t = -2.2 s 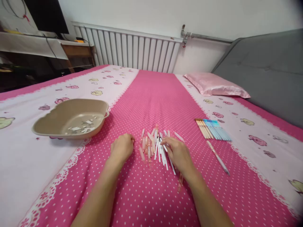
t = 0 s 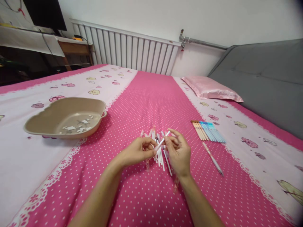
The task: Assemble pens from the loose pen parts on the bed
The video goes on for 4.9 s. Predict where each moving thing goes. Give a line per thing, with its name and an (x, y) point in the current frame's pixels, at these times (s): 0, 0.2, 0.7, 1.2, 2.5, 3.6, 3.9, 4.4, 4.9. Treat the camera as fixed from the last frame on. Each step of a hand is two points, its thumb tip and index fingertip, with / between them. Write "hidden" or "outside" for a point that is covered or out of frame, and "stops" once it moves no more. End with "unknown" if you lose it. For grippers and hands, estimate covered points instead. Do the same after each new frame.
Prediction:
white pen refill: (162, 141) (159, 141) (134, 125) (131, 126) (131, 126) (133, 126) (147, 132) (164, 145) (166, 146)
pale pink pen grip section: (156, 148) (156, 146) (135, 132) (133, 133) (133, 133) (134, 133) (145, 140) (160, 149) (162, 150)
translucent pink patterned pen barrel: (177, 184) (177, 184) (177, 184) (177, 184) (177, 184) (174, 165) (173, 148) (184, 133) (182, 134)
left hand: (160, 153)/(160, 152) (160, 152)/(160, 151) (135, 129)/(137, 127) (132, 129)/(135, 127) (132, 129)/(135, 127) (134, 130)/(137, 128) (146, 136)/(148, 138) (160, 152)/(162, 156) (160, 153)/(165, 157)
right hand: (166, 138)/(169, 129) (163, 139)/(162, 131) (169, 138)/(169, 131) (152, 152)/(144, 148) (169, 142)/(164, 136) (170, 154)/(173, 151) (176, 136)/(176, 134) (188, 130)/(189, 124) (184, 131)/(184, 125)

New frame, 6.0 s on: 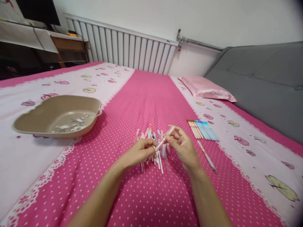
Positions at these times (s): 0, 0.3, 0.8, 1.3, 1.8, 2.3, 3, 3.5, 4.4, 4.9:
left hand: (158, 150)/(161, 154) (159, 148)/(162, 151) (160, 150)/(164, 151) (162, 153)/(164, 155) (163, 151)/(164, 150) (164, 153)/(163, 153) (160, 150)/(165, 153) (162, 151)/(163, 156) stops
right hand: (167, 136)/(168, 127) (163, 138)/(164, 131) (164, 137)/(163, 131) (165, 139)/(163, 129) (164, 138)/(163, 132) (163, 139)/(164, 132) (165, 140)/(166, 124) (164, 140)/(165, 129) (166, 137)/(167, 122) (164, 139)/(164, 125)

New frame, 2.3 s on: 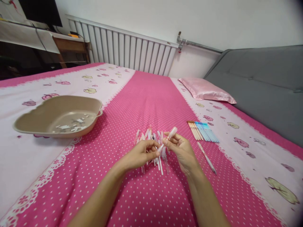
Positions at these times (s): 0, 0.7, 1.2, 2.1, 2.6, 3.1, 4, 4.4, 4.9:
left hand: (165, 154)/(163, 154) (160, 151)/(166, 154) (162, 152)/(164, 157) (162, 152)/(165, 153) (163, 153)/(165, 155) (166, 157)/(167, 159) (164, 153)/(166, 153) stops
right hand: (163, 140)/(164, 133) (165, 141)/(166, 126) (164, 141)/(165, 130) (167, 138)/(167, 123) (165, 140)/(165, 126) (162, 144)/(164, 132) (163, 142)/(164, 127) stops

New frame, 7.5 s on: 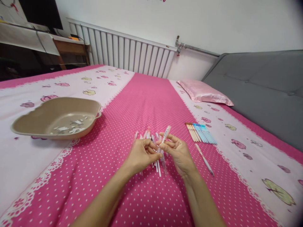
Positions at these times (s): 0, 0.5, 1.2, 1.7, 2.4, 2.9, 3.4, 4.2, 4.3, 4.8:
pale pink pen grip section: (160, 149) (155, 141) (149, 135) (147, 134) (226, 165) (217, 166) (216, 167) (213, 167) stops
translucent pink patterned pen barrel: (166, 134) (156, 126) (143, 121) (136, 124) (216, 145) (207, 151) (208, 153) stops
left hand: (164, 157)/(157, 153) (162, 149)/(154, 146) (157, 140)/(152, 139) (155, 136)/(149, 135) (110, 185)/(97, 166) (109, 187)/(98, 167) (109, 187)/(97, 168) (109, 188)/(97, 168) (109, 188)/(97, 168) (109, 186)/(97, 167)
right hand: (160, 144)/(160, 135) (158, 144)/(159, 132) (152, 148)/(154, 144) (155, 142)/(155, 142) (231, 169)/(226, 167) (222, 171)/(220, 170) (221, 172)/(219, 170) (218, 171)/(217, 170) (220, 171)/(217, 170) (215, 171)/(216, 170)

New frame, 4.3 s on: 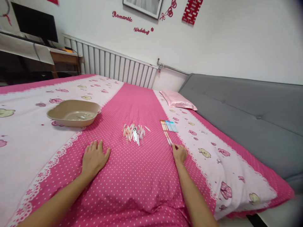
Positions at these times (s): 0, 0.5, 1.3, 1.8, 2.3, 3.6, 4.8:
left hand: (109, 149)/(101, 142) (108, 148)/(100, 142) (109, 149)/(100, 142) (109, 149)/(101, 141) (109, 149)/(100, 142) (108, 149)/(101, 142) (131, 129)/(126, 124)

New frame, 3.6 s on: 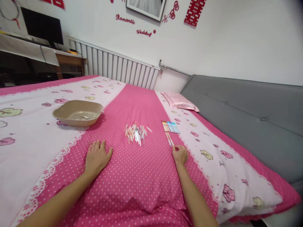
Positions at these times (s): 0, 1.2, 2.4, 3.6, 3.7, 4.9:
pile of loose pink and white pen parts: (136, 134) (137, 133) (137, 132) (133, 130) (133, 130) (133, 128)
left hand: (111, 148)/(103, 141) (133, 129)/(128, 124) (135, 133)/(131, 127) (129, 131)/(130, 130) (127, 131)/(129, 131) (127, 131)/(127, 133)
right hand: (174, 146)/(174, 148) (176, 145)/(179, 143) (146, 129)/(149, 127) (138, 129)/(136, 127) (139, 130)/(138, 127) (137, 137)/(139, 137)

